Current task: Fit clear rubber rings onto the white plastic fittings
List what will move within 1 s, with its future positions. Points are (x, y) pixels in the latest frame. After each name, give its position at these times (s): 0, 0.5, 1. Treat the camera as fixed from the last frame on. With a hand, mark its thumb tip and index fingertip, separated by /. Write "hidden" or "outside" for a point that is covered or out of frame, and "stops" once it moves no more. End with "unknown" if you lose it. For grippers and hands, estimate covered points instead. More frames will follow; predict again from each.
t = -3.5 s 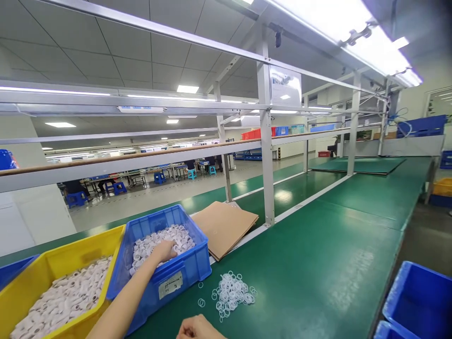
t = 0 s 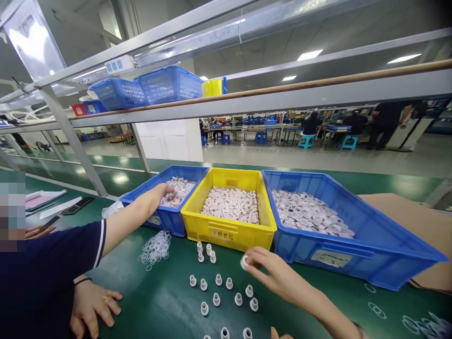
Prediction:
white plastic fitting: (213, 256) (214, 258) (289, 286)
left hand: (77, 337)/outside outside (97, 300)/(100, 327)
right hand: (246, 268)/(249, 275) (215, 259)/(216, 258) (285, 277)/(292, 289)

